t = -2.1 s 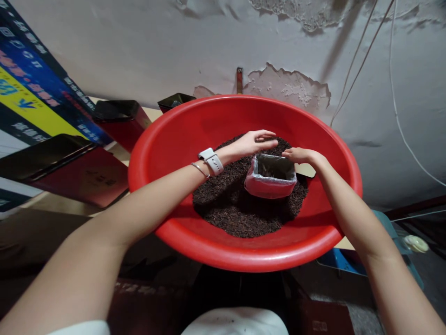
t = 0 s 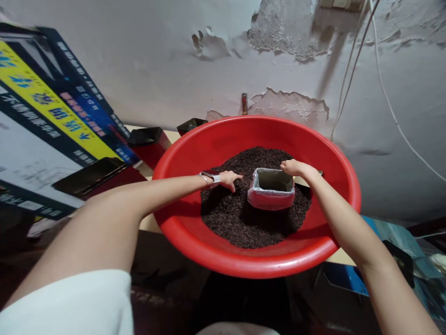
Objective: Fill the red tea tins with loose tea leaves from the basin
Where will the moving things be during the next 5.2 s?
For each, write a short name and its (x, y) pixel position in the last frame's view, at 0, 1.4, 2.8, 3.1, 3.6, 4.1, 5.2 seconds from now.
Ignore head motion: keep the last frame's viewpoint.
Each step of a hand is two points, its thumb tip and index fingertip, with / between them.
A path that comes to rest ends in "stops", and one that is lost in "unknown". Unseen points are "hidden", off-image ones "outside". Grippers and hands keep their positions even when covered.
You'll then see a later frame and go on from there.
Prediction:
loose dark tea leaves: (230, 187) (262, 164) (250, 230) (236, 219) (278, 156) (279, 161) (241, 200)
left hand: (233, 193)/(242, 180) (274, 160)/(276, 162) (256, 152)/(259, 147) (255, 148)/(258, 143) (255, 146)/(257, 141) (256, 148)/(258, 144) (257, 147)/(260, 145)
right hand: (282, 166)/(282, 170) (284, 150)/(282, 151) (220, 225)/(214, 208) (230, 229)/(224, 213) (266, 164)/(264, 155) (265, 166)/(265, 164) (252, 245)/(217, 224)

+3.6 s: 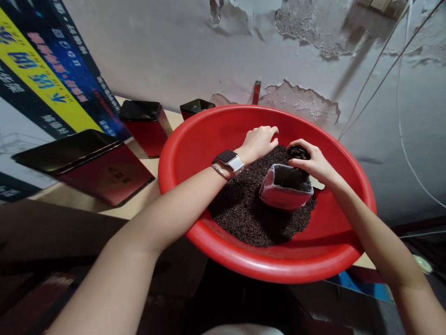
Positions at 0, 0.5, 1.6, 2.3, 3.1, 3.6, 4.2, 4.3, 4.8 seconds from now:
loose dark tea leaves: (297, 154) (297, 159) (251, 195) (232, 224) (301, 150) (303, 151) (250, 207) stops
left hand: (276, 140)/(277, 135) (277, 143)/(277, 139) (279, 142)/(280, 140) (279, 143)/(280, 141) (275, 146)/(276, 143) (274, 150)/(275, 147) (268, 143)/(269, 142) (268, 143)/(269, 142) (273, 145)/(273, 144)
right hand: (292, 161)/(287, 151) (289, 163)/(287, 160) (260, 242)/(223, 218) (239, 228)/(220, 215) (294, 158)/(292, 150) (290, 154)/(295, 157) (279, 170)/(277, 153) (271, 198)/(255, 180) (265, 238)/(230, 217)

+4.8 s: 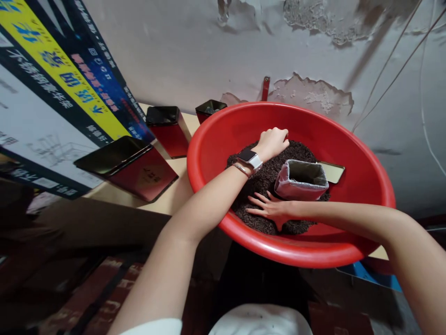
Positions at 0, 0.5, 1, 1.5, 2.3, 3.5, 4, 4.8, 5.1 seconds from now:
loose dark tea leaves: (265, 186) (258, 216) (261, 204) (310, 144) (314, 148) (267, 209) (267, 209) (272, 224) (276, 194)
left hand: (286, 140)/(285, 139) (286, 142)/(286, 141) (285, 143)/(286, 143) (287, 150)/(288, 154) (292, 154)/(291, 158) (287, 145)/(285, 145) (290, 143)/(287, 143) (282, 144)/(279, 145) (279, 140)/(277, 140)
right hand: (280, 229)/(247, 210) (267, 221)/(247, 208) (265, 219)/(252, 195) (302, 154)/(304, 142) (306, 145)/(307, 147) unknown

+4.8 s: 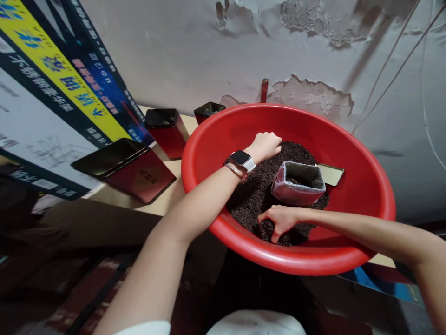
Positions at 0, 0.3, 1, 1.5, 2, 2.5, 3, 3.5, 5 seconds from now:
loose dark tea leaves: (268, 228) (271, 197) (312, 147) (313, 146) (278, 214) (278, 214) (278, 214) (241, 209) (260, 203)
left hand: (278, 146)/(276, 147) (276, 142)/(274, 141) (278, 147)/(277, 147) (280, 151)/(278, 149) (280, 152)/(279, 152) (277, 149)/(276, 149) (279, 148)/(279, 149) (279, 148)/(278, 148) (275, 155)/(273, 154)
right hand: (273, 246)/(257, 226) (270, 220)/(257, 205) (301, 154)/(300, 149) (297, 149)/(301, 153) (291, 150)/(301, 160) (280, 208)/(268, 189) (251, 221)/(230, 195) (241, 217)/(230, 200) unknown

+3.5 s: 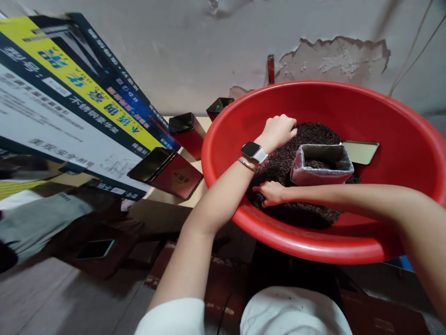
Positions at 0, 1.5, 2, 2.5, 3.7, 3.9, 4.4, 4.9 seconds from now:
loose dark tea leaves: (261, 198) (281, 190) (280, 200) (280, 211) (317, 115) (315, 115) (275, 197) (270, 172)
left hand: (294, 130)/(292, 130) (291, 139)/(288, 138) (292, 140)/(289, 140) (292, 140)/(290, 140) (275, 141)/(272, 139) (274, 146)/(270, 145) (288, 170)/(289, 157) (289, 173)/(286, 167)

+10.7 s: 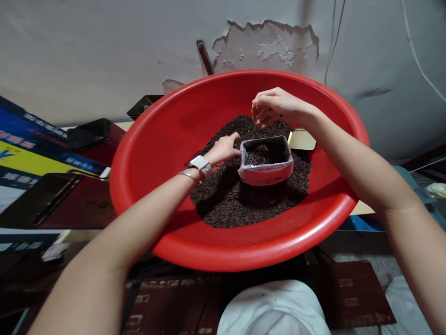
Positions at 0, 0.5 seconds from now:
loose dark tea leaves: (233, 149) (245, 127)
left hand: (243, 154)/(243, 143) (259, 127)/(259, 119)
right hand: (248, 106)/(256, 113) (255, 99)/(259, 105)

